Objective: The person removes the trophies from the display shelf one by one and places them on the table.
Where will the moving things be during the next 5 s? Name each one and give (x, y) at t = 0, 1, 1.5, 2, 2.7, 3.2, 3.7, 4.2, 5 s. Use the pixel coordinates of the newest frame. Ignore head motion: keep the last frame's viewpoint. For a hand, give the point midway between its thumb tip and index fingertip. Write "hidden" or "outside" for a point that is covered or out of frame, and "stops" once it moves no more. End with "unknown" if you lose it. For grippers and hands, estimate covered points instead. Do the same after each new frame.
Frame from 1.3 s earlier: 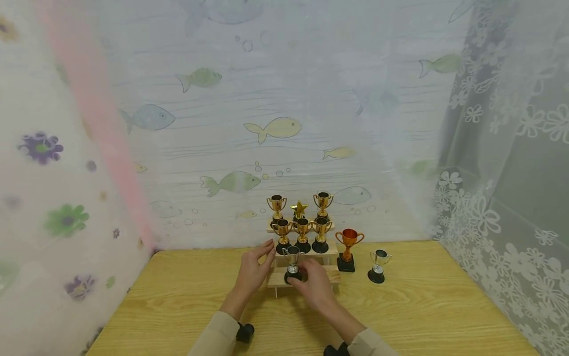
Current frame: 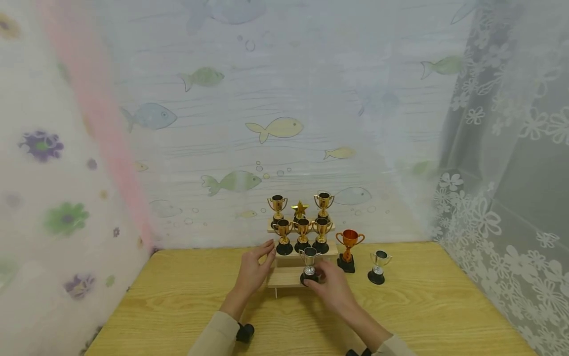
small silver trophy: (309, 267) (329, 264) (336, 266) (344, 267) (352, 264) (355, 266) (357, 270) stops
right hand: (304, 277) (323, 275) (331, 276) (337, 277) (346, 273) (350, 275) (351, 280) stops

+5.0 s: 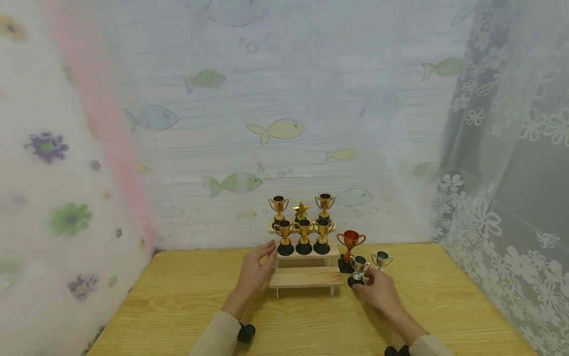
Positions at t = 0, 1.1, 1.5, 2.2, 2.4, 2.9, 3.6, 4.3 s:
right hand: (356, 282) (357, 285) (345, 279) (327, 257) (325, 250) (321, 242) stops

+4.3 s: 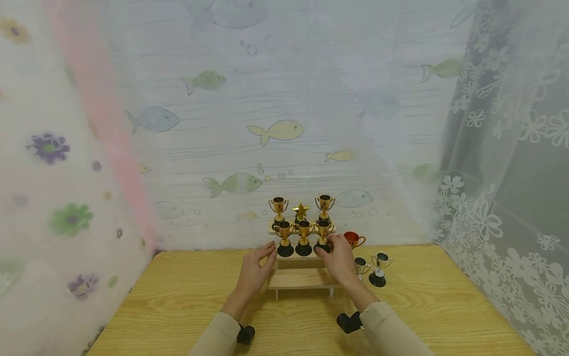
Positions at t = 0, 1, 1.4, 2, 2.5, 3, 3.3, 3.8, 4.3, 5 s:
small gold trophy: (323, 237) (328, 241) (329, 244) (326, 252) (318, 263) (312, 272) (306, 278) (297, 285) (289, 294) (277, 303)
right hand: (317, 243) (322, 250) (323, 253) (320, 262) (312, 273) (305, 282) (301, 289) (292, 296) (283, 304) (272, 314)

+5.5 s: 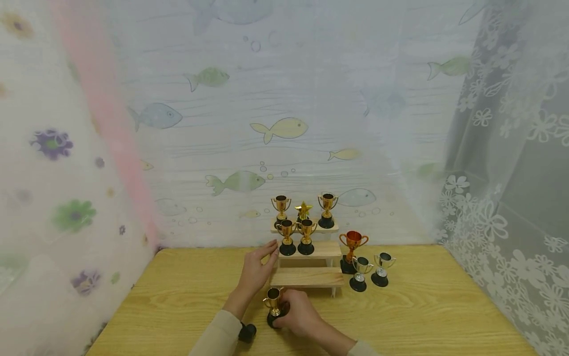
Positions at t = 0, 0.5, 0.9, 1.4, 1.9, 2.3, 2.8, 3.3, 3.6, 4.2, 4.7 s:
right hand: (270, 318) (271, 321) (277, 319) (288, 309) (297, 294) (306, 274) (310, 256) (305, 244) (304, 244) stops

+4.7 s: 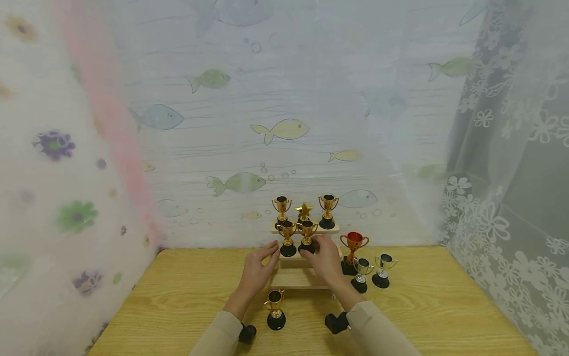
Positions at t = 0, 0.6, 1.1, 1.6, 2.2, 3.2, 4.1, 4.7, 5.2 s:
small gold trophy: (307, 238) (308, 239) (310, 242) (312, 247) (313, 254) (311, 275) (303, 299) (297, 315) (296, 322)
right hand: (301, 246) (303, 247) (305, 252) (306, 256) (307, 264) (306, 287) (298, 312) (295, 329) (292, 334)

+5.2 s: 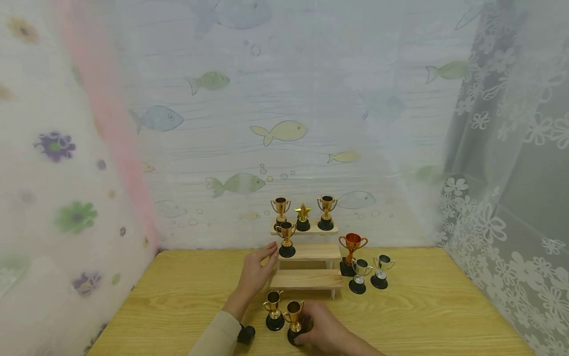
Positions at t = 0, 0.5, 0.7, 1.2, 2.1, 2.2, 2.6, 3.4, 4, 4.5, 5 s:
right hand: (291, 335) (295, 336) (295, 337) (301, 328) (309, 289) (308, 284) (305, 268) (291, 247) (286, 245) stops

